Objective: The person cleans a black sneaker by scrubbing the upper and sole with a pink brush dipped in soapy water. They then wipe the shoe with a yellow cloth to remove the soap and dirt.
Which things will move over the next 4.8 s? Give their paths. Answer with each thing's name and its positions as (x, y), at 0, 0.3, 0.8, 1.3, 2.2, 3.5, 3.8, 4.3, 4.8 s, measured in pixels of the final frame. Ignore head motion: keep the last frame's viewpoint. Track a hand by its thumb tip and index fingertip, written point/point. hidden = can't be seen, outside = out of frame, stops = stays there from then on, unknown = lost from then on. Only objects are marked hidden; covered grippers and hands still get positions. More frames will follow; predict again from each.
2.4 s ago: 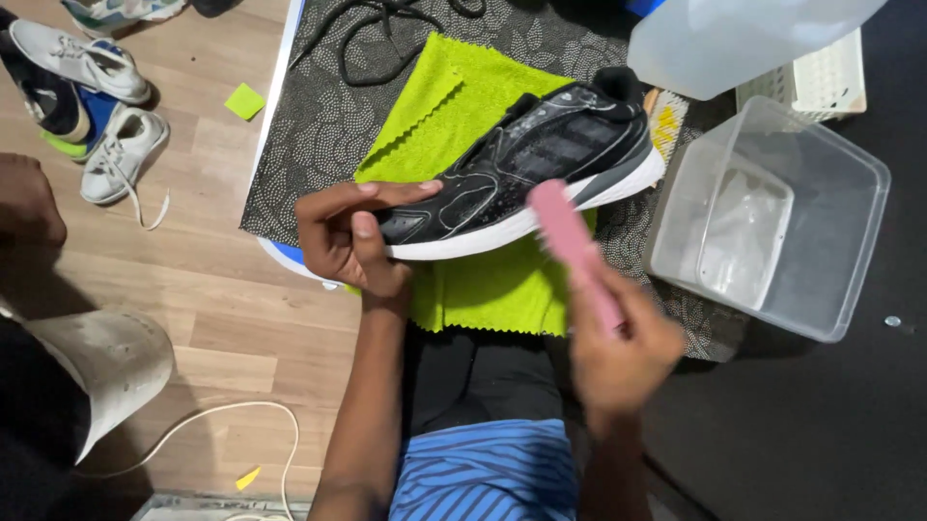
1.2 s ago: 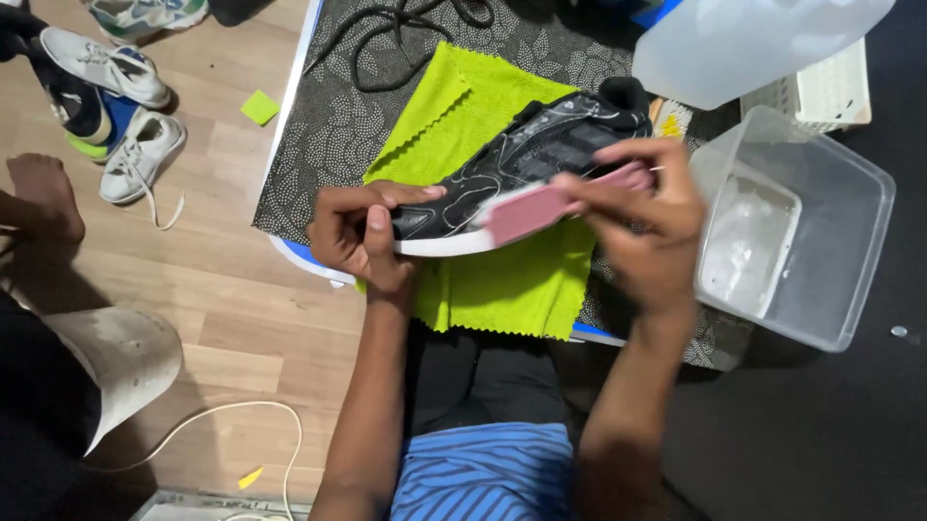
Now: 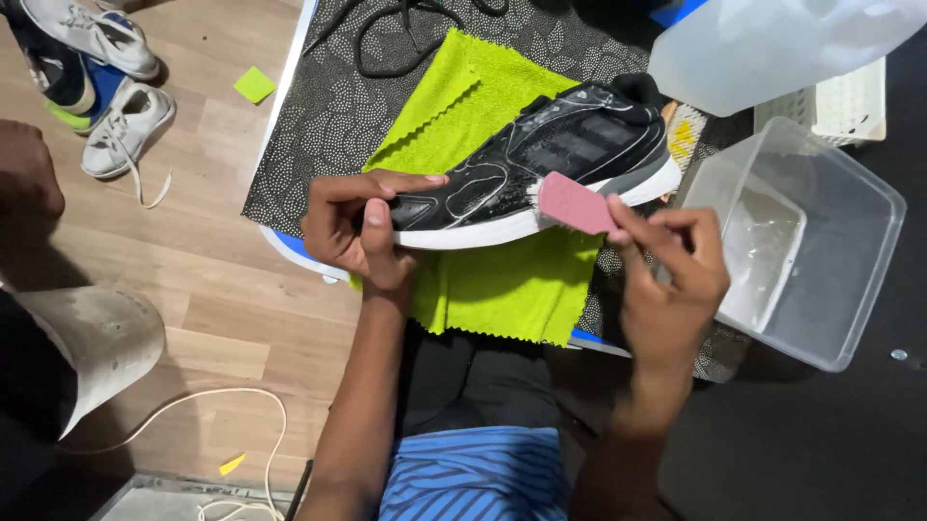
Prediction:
black sneaker with white sole: (529, 165) (534, 167) (543, 214) (582, 237) (569, 249) (520, 169) (522, 164) (525, 171) (475, 188)
pink brush: (601, 217) (580, 205) (589, 277) (634, 287) (602, 317) (623, 211) (655, 271) (767, 294) (819, 330)
left hand: (374, 203)/(388, 201) (377, 205)/(387, 208) (418, 375)/(429, 294) (481, 429)/(475, 340) (465, 400)/(460, 334) (358, 237)/(369, 214) (367, 212)/(363, 199) (348, 205)/(359, 213) (274, 217)/(303, 220)
right hand: (610, 228)/(613, 204) (597, 234)/(604, 214) (598, 309)/(611, 287) (647, 316)/(667, 291) (619, 346)/(630, 309) (636, 233)/(642, 204) (653, 306)/(675, 276) (766, 308)/(770, 292) (811, 345)/(846, 326)

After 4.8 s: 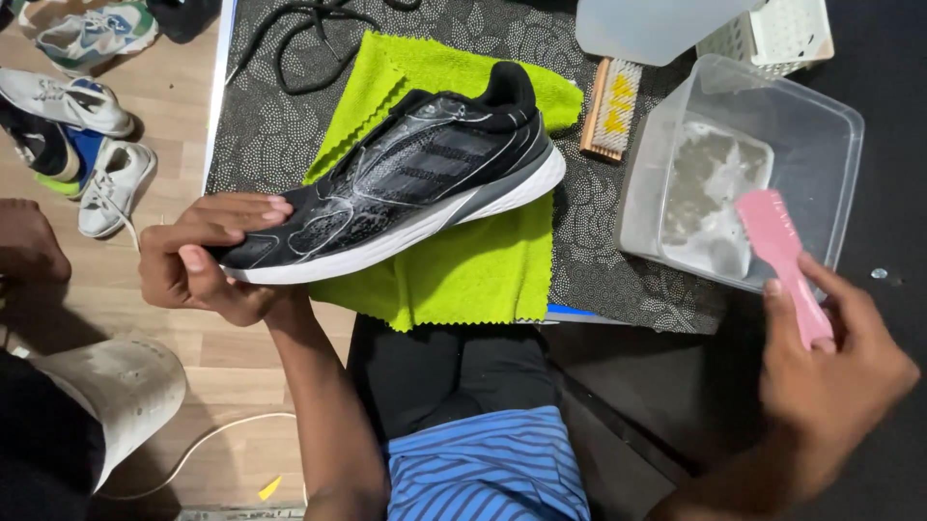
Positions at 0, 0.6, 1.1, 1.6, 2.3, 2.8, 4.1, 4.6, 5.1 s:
black sneaker with white sole: (398, 182) (393, 165) (383, 158) (384, 153) (384, 157) (384, 161) (377, 178) (384, 184) (395, 154)
pink brush: (784, 263) (539, 170) (487, 212) (502, 196) (485, 219) (514, 190) (497, 143) (523, 180) (492, 182)
left hand: (195, 244)/(233, 242) (151, 234)/(237, 232) (164, 231)/(238, 229) (175, 225)/(235, 224) (171, 252)/(234, 231) (169, 272)/(240, 236) (186, 300)/(266, 249) (189, 297)/(267, 247) (239, 161)/(280, 170)
right hand: (778, 280)/(809, 254) (548, 204)/(558, 173) (492, 239)/(502, 213) (506, 228)/(517, 214) (493, 243)/(504, 226) (524, 223)/(531, 201) (501, 175)/(508, 147) (538, 208)/(541, 179) (494, 214)/(499, 175)

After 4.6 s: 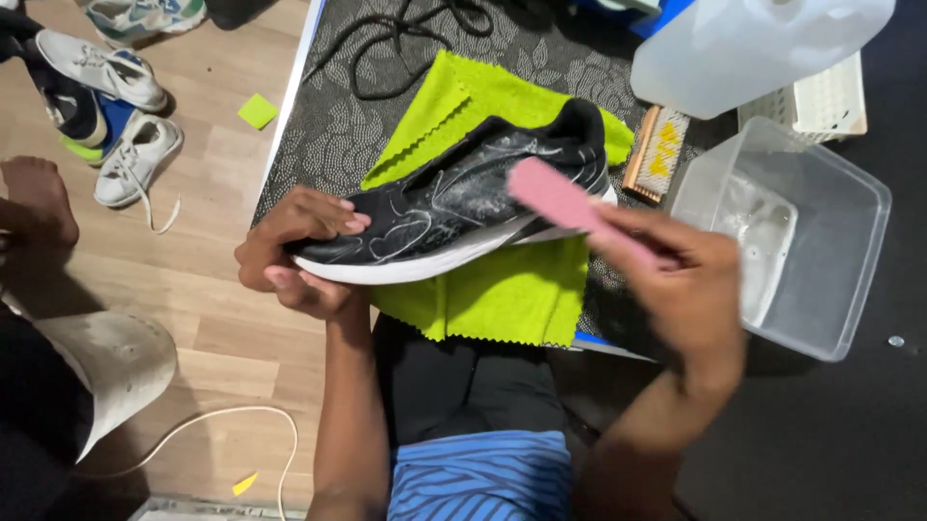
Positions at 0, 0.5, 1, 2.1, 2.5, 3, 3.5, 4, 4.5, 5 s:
black sneaker with white sole: (455, 200) (476, 174) (477, 195) (496, 229) (496, 246) (497, 241) (488, 232) (491, 234) (478, 230) (491, 233)
pink brush: (582, 213) (583, 204) (666, 266) (859, 266) (664, 258) (624, 234) (618, 227) (608, 254) (630, 244) (613, 236)
left hand: (265, 284)/(332, 244) (339, 163)/(366, 175) (472, 100)/(483, 106) (502, 151)/(476, 163) (506, 177)/(495, 189) (497, 170)/(487, 180) (487, 159)/(483, 165) (487, 164)/(481, 172) (458, 150)/(456, 157) (487, 162)/(481, 170)
right hand: (593, 241)/(601, 215) (547, 241)/(560, 205) (571, 273)/(578, 235) (810, 279)/(833, 272) (585, 263)/(597, 229) (593, 258)/(587, 255) (585, 252)/(585, 271) (568, 274)/(579, 282) (576, 267)/(581, 243) (565, 268)/(562, 253)

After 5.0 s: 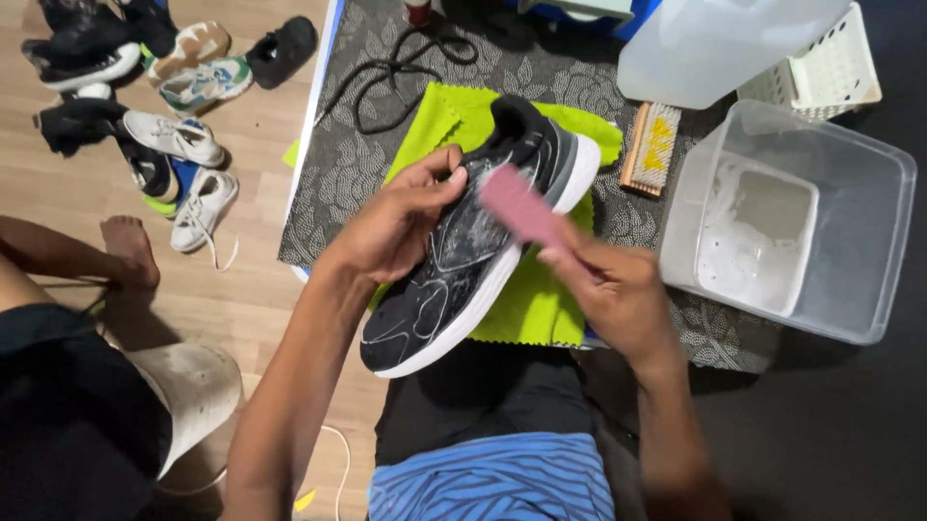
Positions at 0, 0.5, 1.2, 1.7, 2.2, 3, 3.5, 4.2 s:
black sneaker with white sole: (475, 237) (475, 239) (512, 193) (514, 191) (528, 200) (386, 166) (362, 180) (345, 153)
pink brush: (533, 221) (524, 263) (580, 268) (887, 255) (876, 257) (734, 258) stops
yellow-green cloth: (492, 221) (492, 221) (492, 221) (492, 221) (492, 221) (492, 221) (494, 222) (393, 220)
left hand: (462, 173)/(461, 182) (449, 179)/(453, 185) (422, 271)/(450, 260) (473, 216)/(500, 183) (523, 171)/(552, 145) (304, 157)/(312, 96) (274, 177)/(284, 123) (281, 200)/(268, 138)
right hand: (549, 264)/(543, 250) (543, 295)/(538, 261) (590, 309)/(601, 266) (849, 299)/(882, 279) (879, 288)/(895, 246) (623, 323)/(632, 291) (566, 151)/(572, 165) (395, 256)/(387, 216)

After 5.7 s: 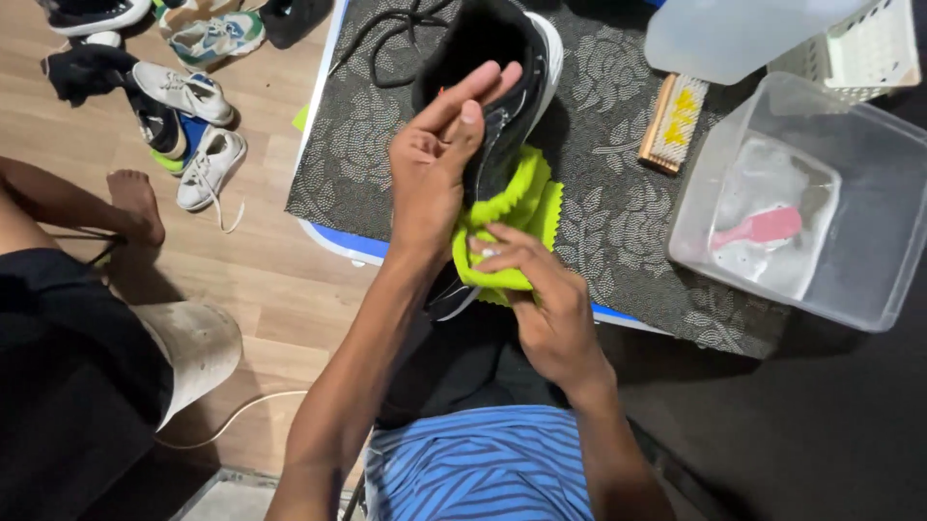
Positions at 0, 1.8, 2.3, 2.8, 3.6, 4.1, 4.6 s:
black sneaker with white sole: (492, 137) (485, 169) (366, 102) (410, 116) (454, 125) (454, 125) (443, 122)
yellow-green cloth: (507, 229) (577, 258) (631, 335) (622, 320) (591, 348) (573, 190) (549, 188)
left hand: (481, 106)/(495, 70) (547, 167)/(536, 143) (394, 61)/(410, 81) (501, 124)/(469, 50) (453, 289)/(450, 288) (545, 55)/(537, 62) (518, 125)/(457, 84)
right hand: (517, 297)/(479, 271) (674, 278)/(651, 240) (758, 324)/(785, 292) (725, 374)/(747, 327) (726, 382)/(745, 329) (703, 158)/(721, 98) (589, 145)/(599, 104)

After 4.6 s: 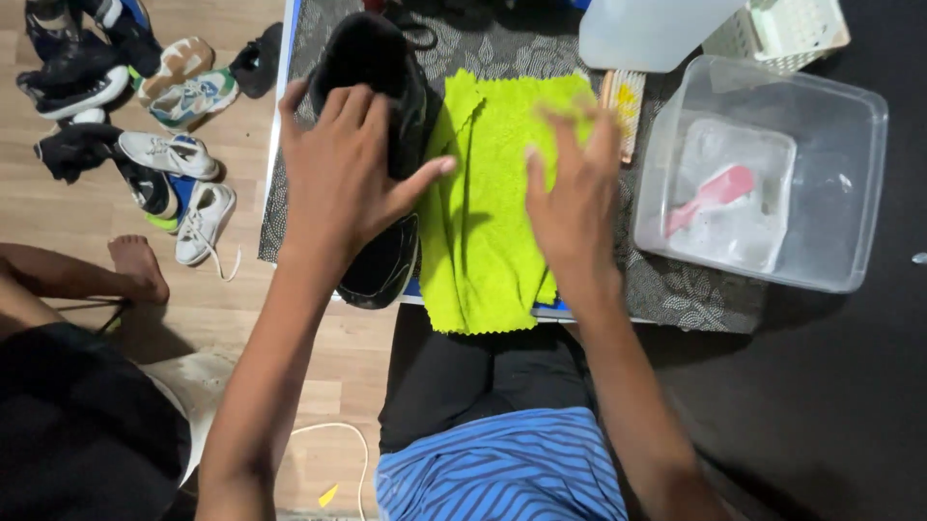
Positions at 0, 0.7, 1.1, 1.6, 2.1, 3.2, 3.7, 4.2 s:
black sneaker with white sole: (369, 159) (181, 155) (212, 175) (400, 144) (465, 164) (491, 164) (495, 189) (495, 189)
pink brush: (711, 198) (711, 198) (711, 198) (711, 198) (711, 198) (788, 202) (735, 198) (735, 193)
yellow-green cloth: (500, 200) (510, 189) (462, 173) (495, 191) (502, 184) stops
left hand: (453, 147)/(393, 115) (130, 173)/(144, 175) (167, 222)/(168, 188) (364, 130)/(379, 151) (472, 148)/(456, 183) (538, 182)/(518, 191) (448, 230)/(457, 229) (342, 270)/(350, 275)
right hand: (531, 153)/(531, 113) (408, 147)/(418, 148) (499, 222)/(508, 196) (561, 281)/(571, 285) (729, 208)/(726, 190) (834, 219)/(859, 230) (751, 232)/(768, 227) (743, 253)/(771, 254)

